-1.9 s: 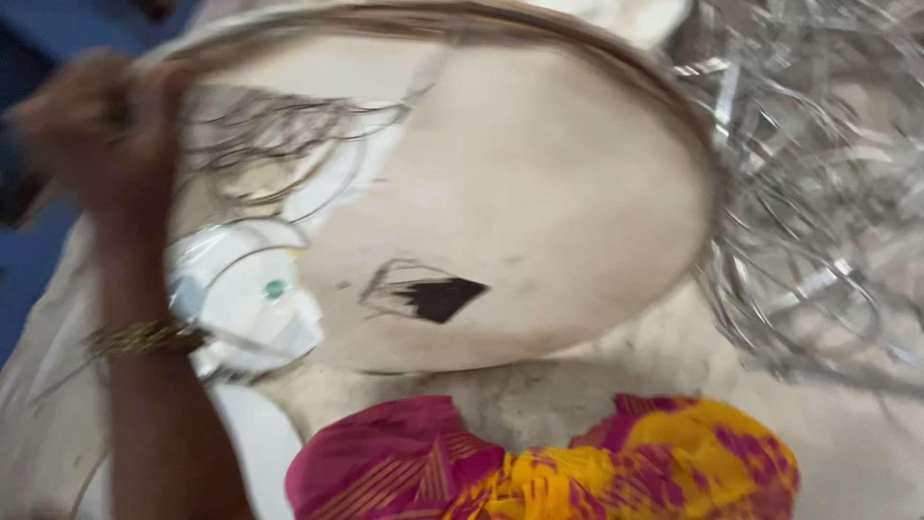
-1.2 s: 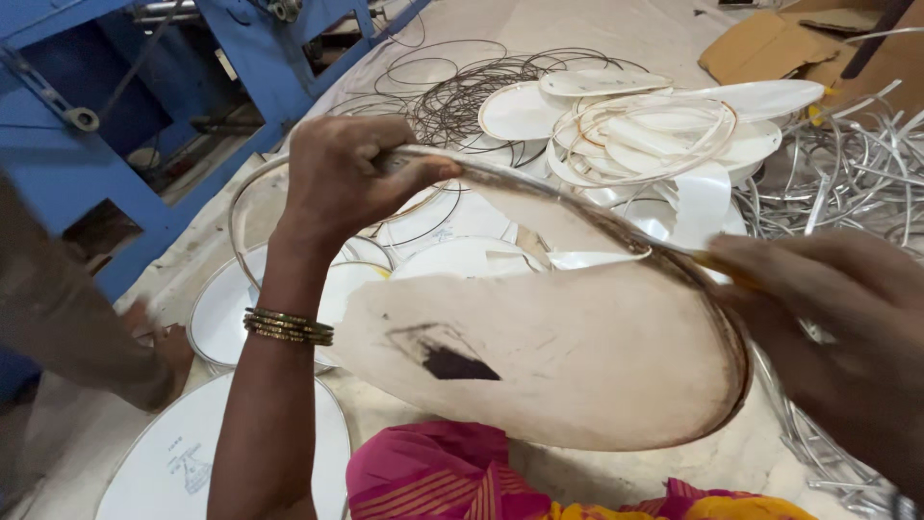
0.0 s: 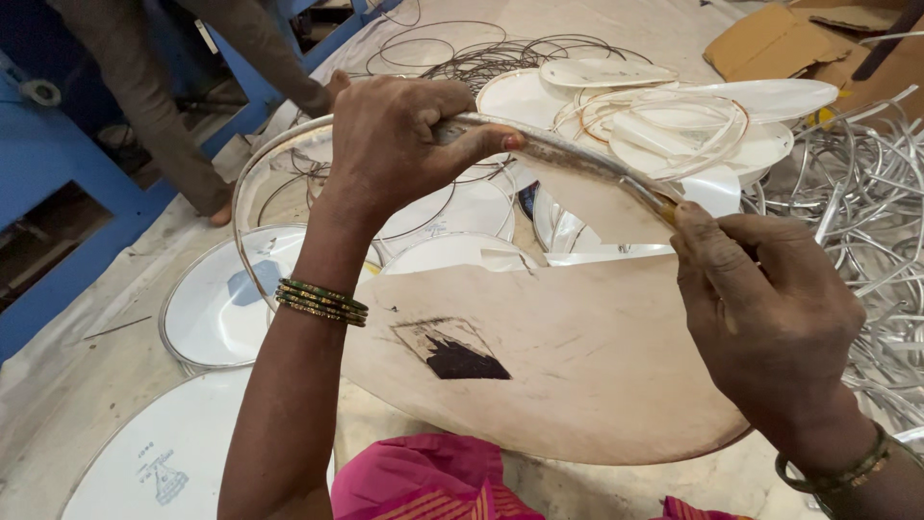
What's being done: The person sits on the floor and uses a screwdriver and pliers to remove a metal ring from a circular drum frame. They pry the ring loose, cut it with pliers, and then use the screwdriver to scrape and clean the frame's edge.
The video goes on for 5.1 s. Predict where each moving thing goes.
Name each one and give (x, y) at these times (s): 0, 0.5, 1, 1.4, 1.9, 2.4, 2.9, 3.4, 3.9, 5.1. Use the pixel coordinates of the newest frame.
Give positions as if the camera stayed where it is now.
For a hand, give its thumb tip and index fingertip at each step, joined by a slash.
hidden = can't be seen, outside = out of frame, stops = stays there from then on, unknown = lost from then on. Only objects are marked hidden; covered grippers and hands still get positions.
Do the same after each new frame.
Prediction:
torn beige drumhead with metal rim: (513, 289) (503, 284) (490, 281) (481, 276) (492, 286) (489, 289) (490, 290) (564, 360) (517, 309) (496, 294)
yellow-handled screwdriver: (667, 211) (670, 198) (681, 187) (667, 178) (667, 189) (661, 197) (653, 197) (613, 212) outside (635, 216)
left hand: (522, 148)/(446, 148) (525, 145)/(464, 131) (504, 136)/(484, 125) (485, 134)/(470, 121) (467, 134)/(458, 130) (452, 145)/(443, 139) (460, 143)/(448, 138) (545, 207)/(541, 196) (418, 155)/(416, 150) (442, 148)/(433, 136)
right hand: (678, 239)/(684, 210) (680, 221)/(682, 188) (695, 204)/(693, 178) (677, 189)/(676, 167) (675, 219)/(668, 178) (668, 225)/(658, 192) (667, 223)/(656, 186) (673, 210)/(643, 179) (875, 140)/(860, 161) (653, 251)/(642, 204)

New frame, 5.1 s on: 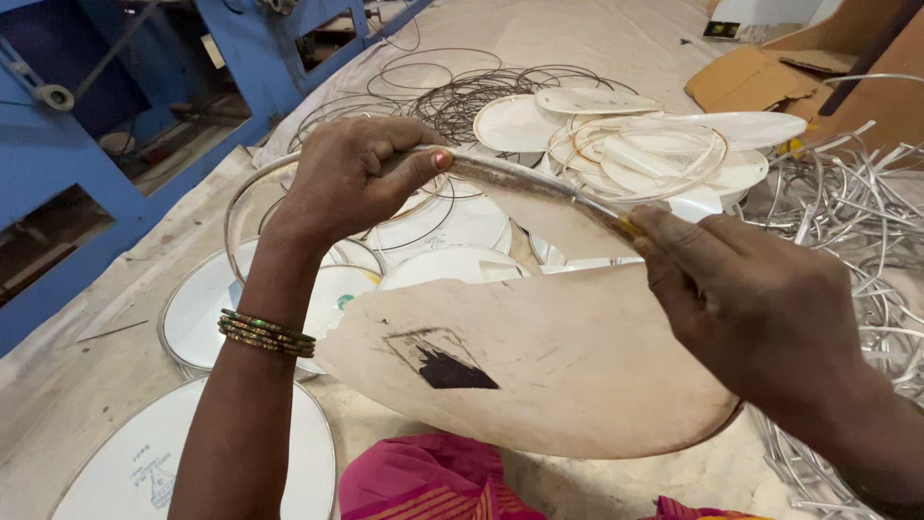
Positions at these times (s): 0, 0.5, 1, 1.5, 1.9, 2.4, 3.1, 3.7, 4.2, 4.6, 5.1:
torn beige drumhead with metal rim: (498, 300) (484, 301) (491, 306) (487, 304) (489, 308) (502, 306) (495, 314) (482, 314) (499, 347) (498, 347) (486, 303)
yellow-handled screwdriver: (630, 227) (622, 216) (643, 223) (618, 221) (622, 225) (626, 225) (609, 234) (595, 223) (552, 263) (524, 270) (599, 201)
left hand: (450, 162)/(441, 151) (450, 165)/(441, 155) (449, 175)/(439, 158) (437, 175)/(425, 163) (436, 180)/(422, 168) (446, 172)/(434, 159) (427, 183)/(415, 168) (411, 185)/(399, 170) (400, 209)/(393, 199) (385, 212)/(378, 203) (422, 172)/(416, 165)
right hand: (646, 260)/(636, 217) (639, 242)/(634, 207) (642, 240)/(644, 211) (619, 239)/(625, 216) (631, 238)/(624, 214) (646, 236)/(623, 219) (627, 249)/(611, 221) (613, 241)/(599, 213) (590, 264)/(557, 267) (558, 266)/(524, 282) (612, 211)/(603, 190)

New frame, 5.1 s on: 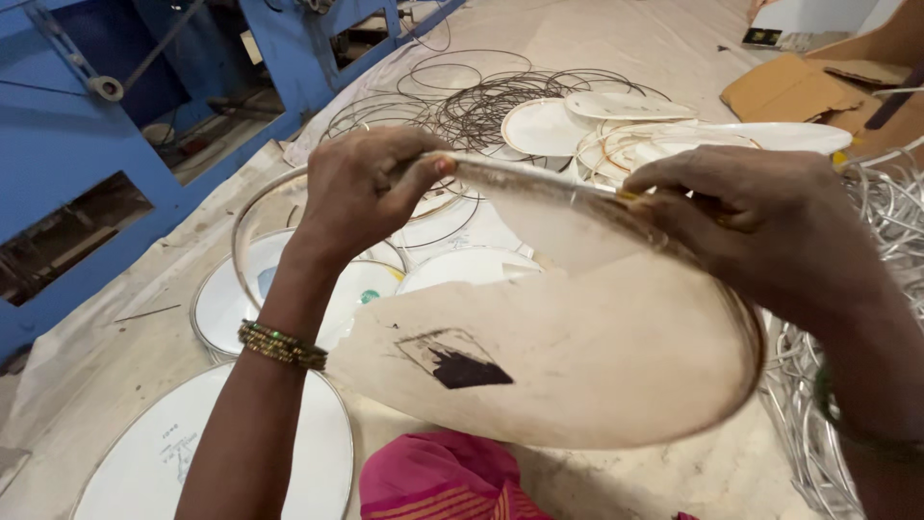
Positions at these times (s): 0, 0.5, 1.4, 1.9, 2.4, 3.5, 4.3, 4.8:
torn beige drumhead with metal rim: (508, 296) (486, 282) (504, 289) (548, 343) (544, 338) (538, 295) (515, 283) (530, 281)
yellow-handled screwdriver: (630, 196) (577, 178) (666, 179) (634, 278) (614, 248) (676, 197) (667, 184) (617, 169)
left hand: (451, 161)/(444, 155) (443, 135)/(427, 132) (502, 171)/(473, 154) (499, 211)/(470, 197) (483, 209)/(458, 191) (525, 149)/(494, 143) (530, 129)/(487, 130) (510, 121)/(476, 136)
right hand: (643, 208)/(635, 186) (574, 186)/(581, 178) (680, 187)/(682, 184) (663, 280)/(631, 300) (635, 249)/(619, 270) (684, 225)/(684, 189) (646, 186)/(665, 167) (592, 173)/(618, 162)

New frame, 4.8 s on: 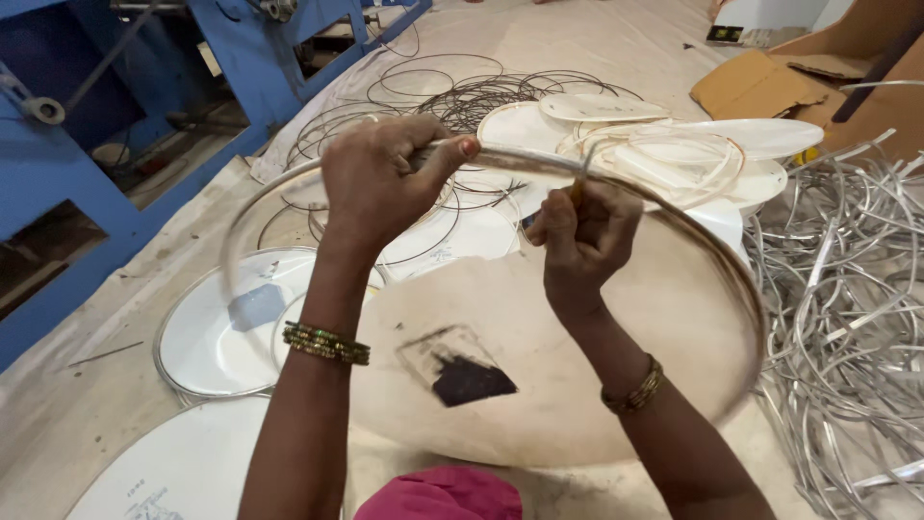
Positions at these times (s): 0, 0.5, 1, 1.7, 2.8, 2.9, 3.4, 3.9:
torn beige drumhead with metal rim: (498, 306) (500, 302) (506, 305) (510, 311) (519, 329) (513, 313) (477, 301) (471, 304)
yellow-handled screwdriver: (579, 188) (629, 219) (655, 225) (666, 223) (667, 232) (659, 220) (586, 200) (562, 190)
left hand: (467, 143)/(434, 159) (493, 139)/(456, 153) (482, 142)/(451, 155) (483, 146)/(460, 155) (481, 167)/(462, 164) (480, 160)/(456, 160) (445, 139)/(417, 149) (446, 135)/(416, 148)
right hand: (554, 193)/(579, 180) (615, 241)/(635, 222) (643, 231)/(651, 202) (660, 242)/(661, 208) (654, 244)/(656, 221) (645, 229)/(646, 210) (568, 194)/(579, 184) (547, 190)/(561, 180)

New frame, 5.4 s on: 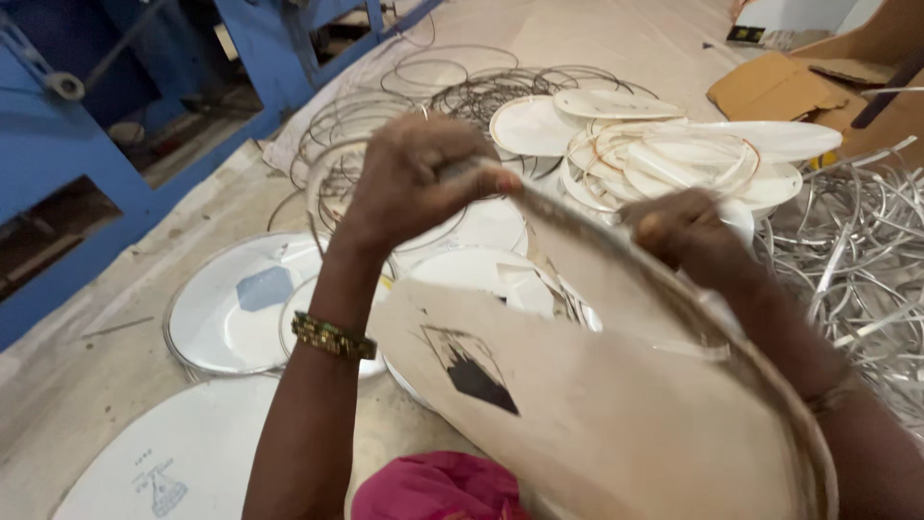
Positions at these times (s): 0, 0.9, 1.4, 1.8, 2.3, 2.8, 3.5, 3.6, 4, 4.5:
torn beige drumhead with metal rim: (556, 347) (508, 282) (509, 285) (509, 285) (510, 291) (521, 295) (541, 308) (540, 309) (537, 317) (513, 293)
yellow-handled screwdriver: (630, 221) (671, 210) (665, 212) (665, 212) (664, 195) (681, 186) (652, 205) (637, 204) (583, 202) (614, 165)
left hand: (514, 180)/(489, 176) (498, 129)/(449, 144) (501, 134)/(454, 143) (502, 134)/(458, 143) (506, 146)/(465, 146) (511, 156)/(470, 148) (496, 162)/(462, 155) (488, 162)/(453, 157) (466, 157)/(437, 158) (478, 144)/(443, 145)
right hand: (654, 225)/(639, 246) (663, 219)/(678, 193) (655, 222)/(672, 196) (656, 222)/(673, 199) (657, 211)/(677, 181) (682, 198)/(676, 181) (668, 217)/(650, 202) (655, 214)/(635, 201) (608, 215)/(580, 216) (632, 175)/(626, 162)

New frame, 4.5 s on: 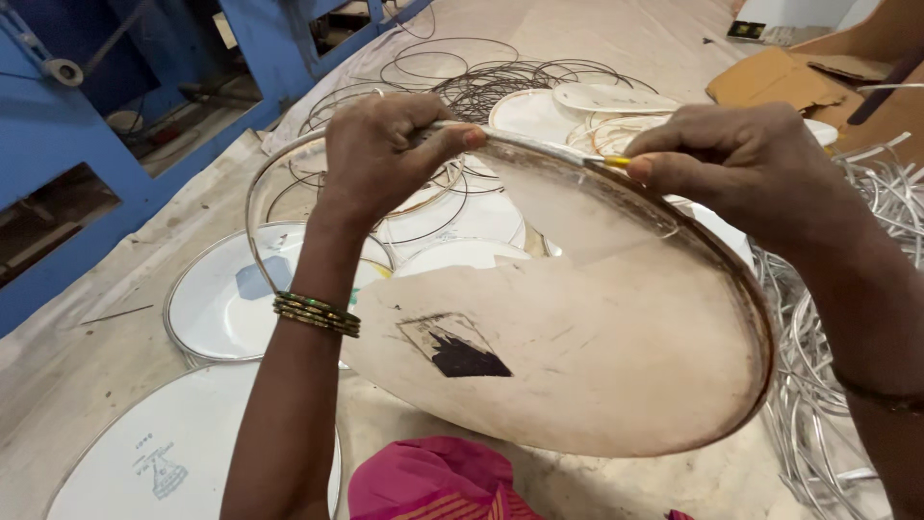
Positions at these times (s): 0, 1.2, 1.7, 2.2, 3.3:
torn beige drumhead with metal rim: (517, 286) (528, 300) (464, 257) (532, 222) (545, 289)
yellow-handled screwdriver: (621, 162) (620, 181) (609, 77) hidden (569, 370)
left hand: (486, 138)/(451, 138) (497, 173)/(456, 151) (454, 110)/(407, 112) (450, 225)/(442, 248) (577, 192)/(553, 152)
right hand: (639, 172)/(632, 158) (642, 195)/(625, 221) (638, 99)/(635, 83) unknown

